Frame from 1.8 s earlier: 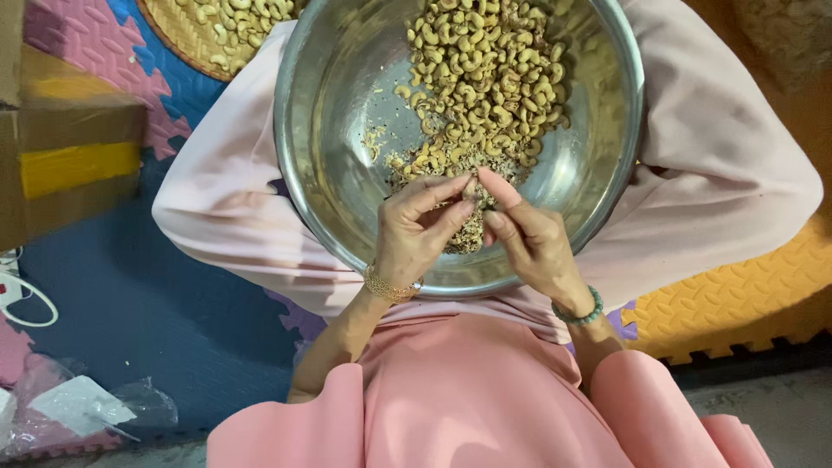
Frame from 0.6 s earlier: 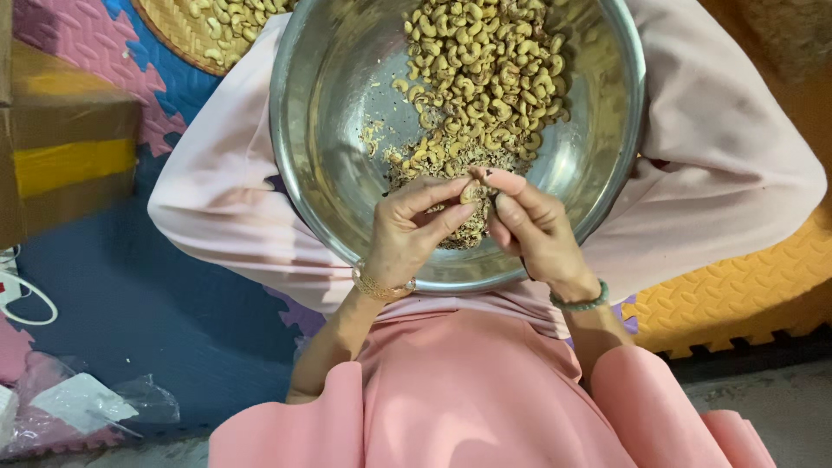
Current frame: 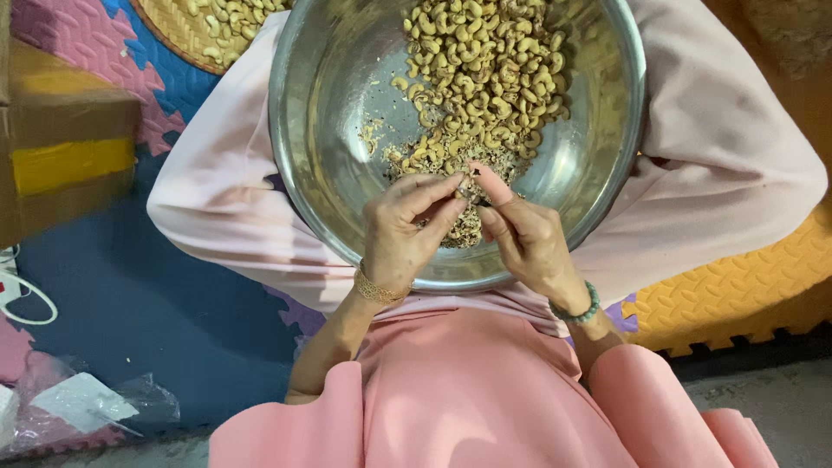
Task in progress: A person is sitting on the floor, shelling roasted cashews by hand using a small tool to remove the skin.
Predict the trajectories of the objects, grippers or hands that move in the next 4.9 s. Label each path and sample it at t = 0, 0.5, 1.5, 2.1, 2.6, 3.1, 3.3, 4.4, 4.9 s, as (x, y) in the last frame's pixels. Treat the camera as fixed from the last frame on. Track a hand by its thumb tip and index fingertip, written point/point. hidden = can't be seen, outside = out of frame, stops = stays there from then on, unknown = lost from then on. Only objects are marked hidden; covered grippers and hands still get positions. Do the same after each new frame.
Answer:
cashew nut: (463, 187) (460, 189) (455, 192) (457, 191) (447, 199) (445, 199) (447, 204) (448, 188) (458, 194)
small metal peeling knife: (476, 200) (473, 202) (472, 195) (473, 195) (474, 210) (471, 217) (471, 218) (470, 204) (473, 196)
left hand: (461, 199)/(460, 171) (459, 201)/(458, 174) (460, 209)/(452, 180) (463, 208)/(452, 181) (446, 211)/(452, 187) (440, 204)/(439, 187) (439, 205)/(437, 193) (441, 201)/(444, 178) (454, 209)/(451, 188)
right hand: (482, 211)/(474, 165) (476, 215)/(469, 171) (483, 207)/(467, 173) (484, 205)/(469, 173) (489, 216)/(466, 187) (489, 224)/(462, 192) (488, 225)/(463, 196) (479, 215)/(467, 175) (480, 206)/(470, 167)

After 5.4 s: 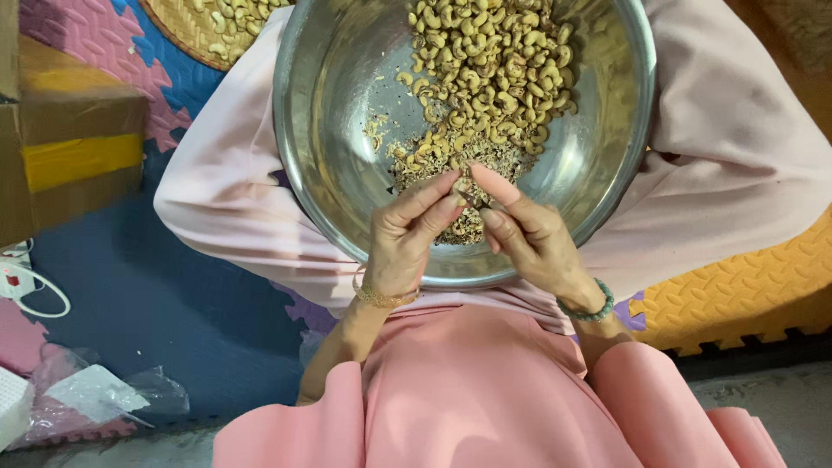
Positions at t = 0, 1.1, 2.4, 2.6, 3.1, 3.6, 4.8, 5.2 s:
left hand: (451, 208)/(449, 174) (454, 216)/(448, 177) (453, 214)/(444, 186) (455, 217)/(447, 191) (460, 217)/(451, 194) (458, 216)/(451, 192) (442, 194)/(452, 168) (448, 201)/(454, 174)
right hand: (489, 214)/(478, 167) (483, 219)/(470, 186) (483, 220)/(470, 187) (483, 215)/(470, 179) (486, 218)/(474, 180) (489, 214)/(475, 179) (491, 226)/(473, 191) (493, 227)/(473, 194)

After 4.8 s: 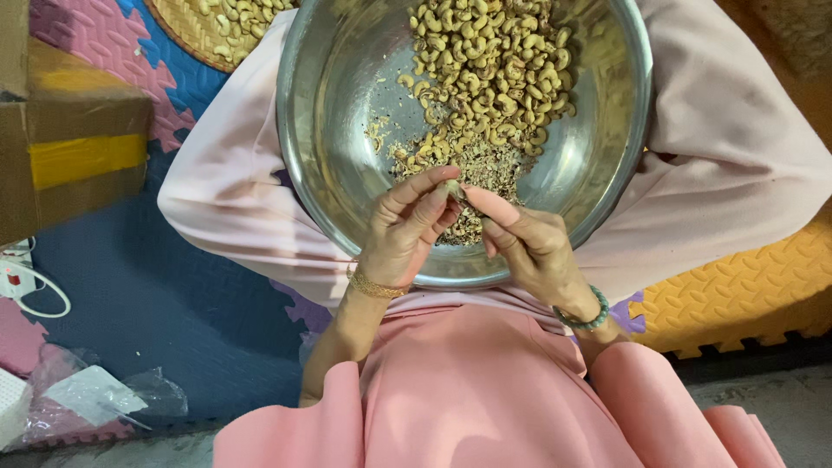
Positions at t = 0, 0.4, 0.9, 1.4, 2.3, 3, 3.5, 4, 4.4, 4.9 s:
cashew nut: (454, 190) (460, 194) (463, 209) (449, 204) (448, 193) (460, 198) (460, 196) (447, 193) (445, 184) (448, 183)
small metal peeling knife: (472, 209) (477, 214) (481, 221) (477, 223) (473, 207) (497, 215) (508, 195) (469, 213) (477, 206) (477, 206)
left hand: (441, 193)/(451, 167) (447, 199)/(453, 173) (451, 211)/(456, 187) (438, 202)/(445, 184) (433, 190)/(437, 159) (449, 199)/(459, 177) (449, 199)/(456, 181) (434, 188)/(441, 166) (433, 183)/(442, 161) (431, 182)/(439, 159)
right hand: (489, 224)/(471, 189) (491, 224)/(472, 191) (490, 230)/(469, 201) (488, 233)/(468, 196) (487, 215)/(463, 190) (468, 216)/(466, 187) (517, 191)/(490, 160) (482, 222)/(462, 191) (493, 215)/(467, 185) (495, 215)/(470, 185)

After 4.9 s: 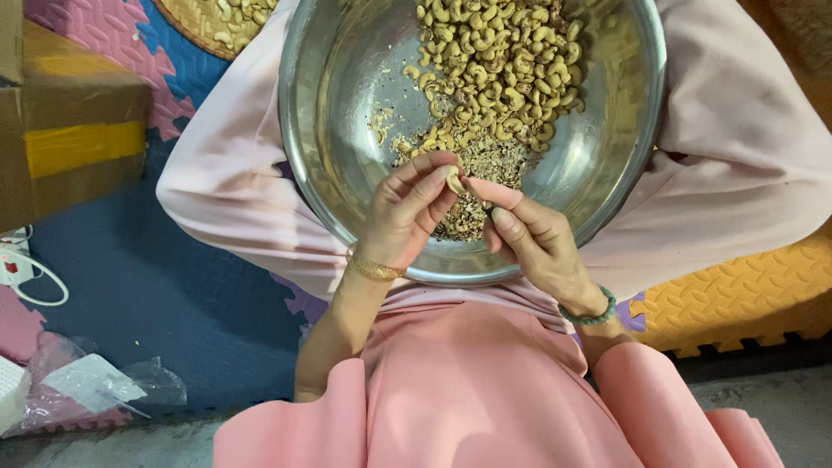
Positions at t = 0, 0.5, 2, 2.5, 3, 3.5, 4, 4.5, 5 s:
cashew nut: (454, 179) (460, 189) (466, 192) (465, 197) (464, 202) (464, 204) (464, 195) (465, 192) (470, 187)
left hand: (436, 178)/(446, 154) (448, 181)/(453, 166) (454, 187)/(462, 175) (456, 187)/(465, 178) (459, 194)/(460, 184) (458, 191)/(467, 175) (451, 191)/(461, 173) (454, 185)/(465, 163) (460, 192)/(468, 168)

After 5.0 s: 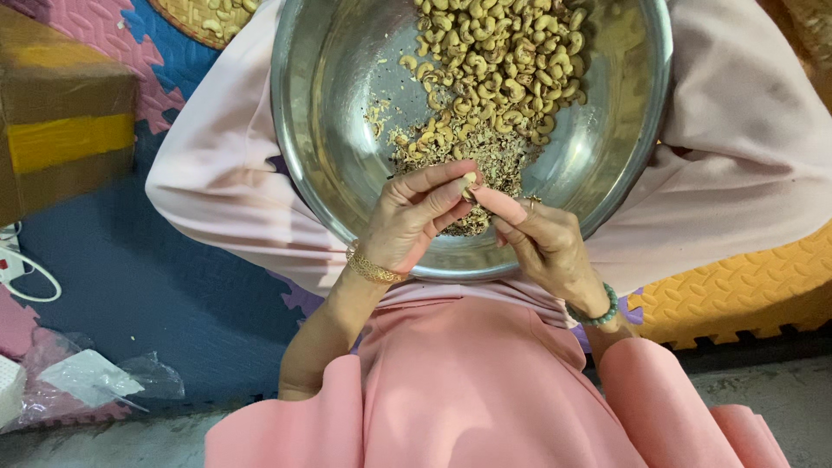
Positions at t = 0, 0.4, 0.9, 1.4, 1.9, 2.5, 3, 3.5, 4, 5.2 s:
small metal peeling knife: (486, 211) (486, 210) (489, 210) (485, 206) (485, 205) (488, 196) (494, 193) (477, 209) (480, 213) (483, 217)
right hand: (500, 221)/(480, 194) (499, 217)/(478, 190) (499, 219)/(483, 189) (495, 217)/(480, 184) (495, 213)/(479, 183) (500, 206)/(485, 177) (509, 200)/(487, 167) (492, 220)/(473, 188) (493, 221)/(472, 191) (497, 227)/(474, 199)

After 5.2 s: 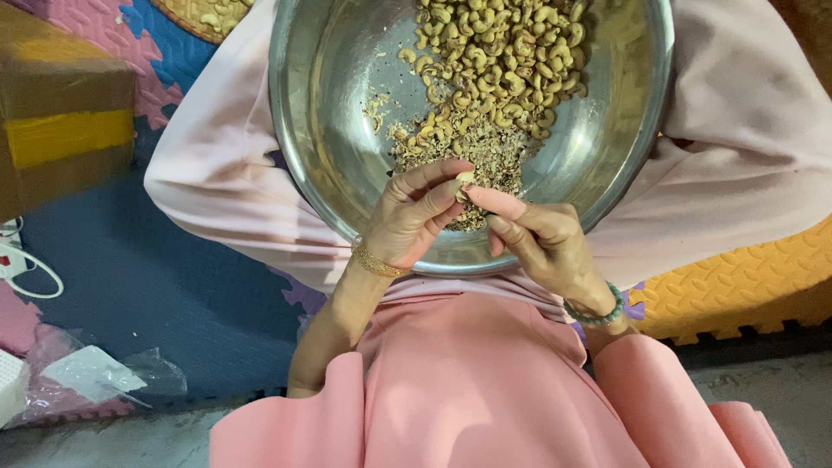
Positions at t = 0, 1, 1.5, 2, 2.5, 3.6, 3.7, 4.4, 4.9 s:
cashew nut: (464, 185) (462, 190) (458, 192) (456, 193) (452, 197) (450, 182) (449, 176) (456, 181) (459, 177)
small metal peeling knife: (481, 211) (482, 209) (479, 210) (477, 215) (472, 214) (507, 192) (498, 201) (479, 215) (479, 214)
left hand: (452, 187)/(460, 163) (453, 195)/(459, 169) (453, 202)/(455, 168) (450, 205)/(448, 171) (447, 207)/(441, 179) (447, 201)/(445, 166) (446, 193)/(445, 161) (444, 187)/(445, 165) (448, 183)/(449, 161)
right hand: (496, 221)/(472, 192) (496, 220)/(475, 185) (494, 220)/(472, 182) (491, 226)/(470, 186) (489, 224)/(469, 189) (518, 199)/(494, 176) (508, 211)/(498, 177) (488, 223)/(468, 193) (487, 216)/(466, 189)

